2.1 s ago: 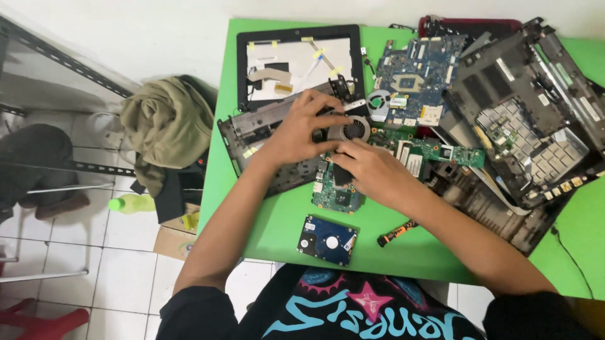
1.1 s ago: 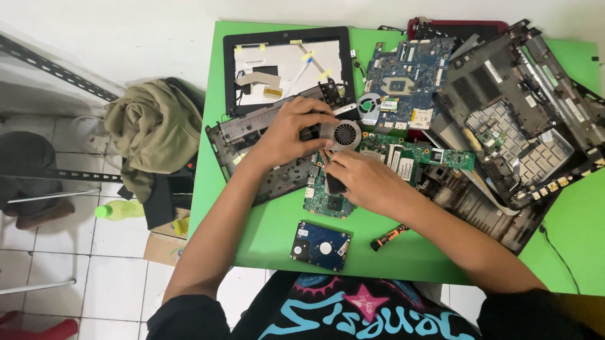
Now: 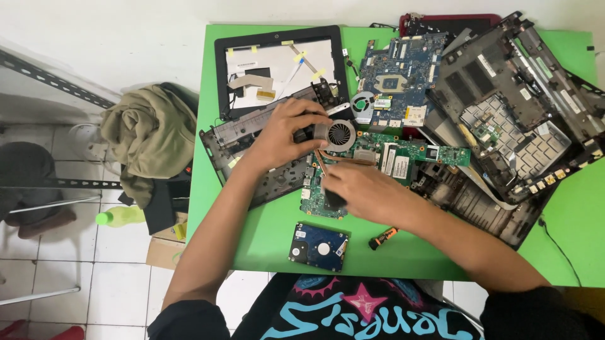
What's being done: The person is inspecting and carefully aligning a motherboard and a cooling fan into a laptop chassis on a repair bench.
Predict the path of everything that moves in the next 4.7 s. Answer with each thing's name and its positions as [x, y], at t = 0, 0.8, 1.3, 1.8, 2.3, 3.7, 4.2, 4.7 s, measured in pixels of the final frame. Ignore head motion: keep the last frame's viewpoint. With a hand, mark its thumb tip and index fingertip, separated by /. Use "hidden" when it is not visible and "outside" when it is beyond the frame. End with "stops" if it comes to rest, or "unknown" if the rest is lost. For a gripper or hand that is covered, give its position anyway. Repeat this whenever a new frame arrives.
black cloth: [335, 198] [386, 154] [366, 179] [361, 180] [369, 168] [347, 136] [345, 142] [346, 132]
silver cooling fan with black blades: [339, 134] [339, 135] [339, 134] [339, 134] [340, 134] [330, 134] [327, 134] [333, 136]
left hand: [330, 144]/[331, 124] [330, 145]/[330, 126] [330, 145]/[331, 125] [330, 145]/[331, 125] [329, 138]/[330, 124] [323, 127]/[324, 117] stops
right hand: [352, 194]/[330, 189] [379, 157]/[371, 147] [375, 185]/[361, 175] [366, 186]/[349, 175] [366, 178]/[356, 166] [343, 142]/[333, 133] [346, 153]/[334, 142] [350, 137]/[340, 130]

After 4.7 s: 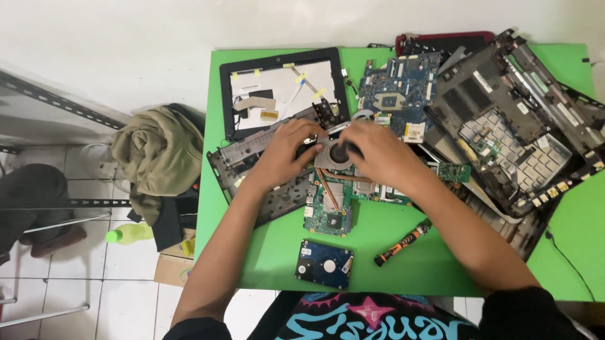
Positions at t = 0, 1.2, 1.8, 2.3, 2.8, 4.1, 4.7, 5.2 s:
black cloth: [348, 150] [343, 145] [342, 168] [379, 145] [362, 137] [349, 150] [338, 140] [370, 131]
left hand: [324, 148]/[325, 139] [320, 148]/[322, 131] [322, 145]/[330, 141] [322, 146]/[329, 142] [334, 157]/[337, 144] [328, 155]/[328, 146] [321, 149]/[322, 136] [335, 156]/[340, 144]
right hand: [352, 154]/[343, 148] [348, 147]/[339, 142] [343, 171]/[334, 167] [380, 148]/[359, 141] [376, 140]/[352, 105] [344, 161]/[343, 149] [343, 152]/[328, 124] [374, 141]/[367, 125]

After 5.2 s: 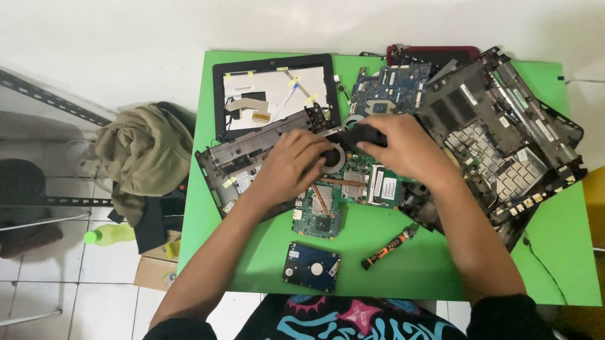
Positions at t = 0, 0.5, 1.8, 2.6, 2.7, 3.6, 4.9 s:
black cloth: [359, 137] [354, 150] [349, 142] [358, 155] [357, 155] [354, 162] [397, 151]
left hand: [325, 160]/[330, 149] [326, 163]/[330, 154] [329, 169]/[322, 160] [328, 170]/[327, 154] [328, 170]/[326, 154] [328, 170]/[325, 155] [331, 174]/[338, 167]
right hand: [364, 147]/[357, 131] [356, 158]/[354, 145] [353, 157]/[347, 128] [360, 159]/[351, 151] [357, 157]/[349, 152] [353, 163]/[344, 159] [383, 155]/[376, 146]

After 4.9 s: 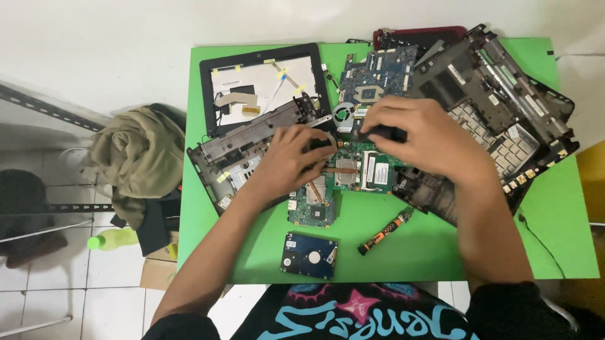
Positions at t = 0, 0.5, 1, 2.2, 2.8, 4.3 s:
black cloth: [386, 133] [420, 135] [451, 132] [366, 145] [377, 138] [371, 154]
left hand: [324, 162]/[329, 154] [346, 158]/[341, 154] [350, 159]/[343, 153] [332, 149]/[334, 147] [345, 154]/[348, 147] [349, 145]/[348, 142]
right hand: [372, 138]/[365, 130] [402, 139]/[394, 129] [432, 134]/[427, 123] [359, 152]/[355, 144] [371, 143]/[367, 134] [370, 164]/[357, 157]

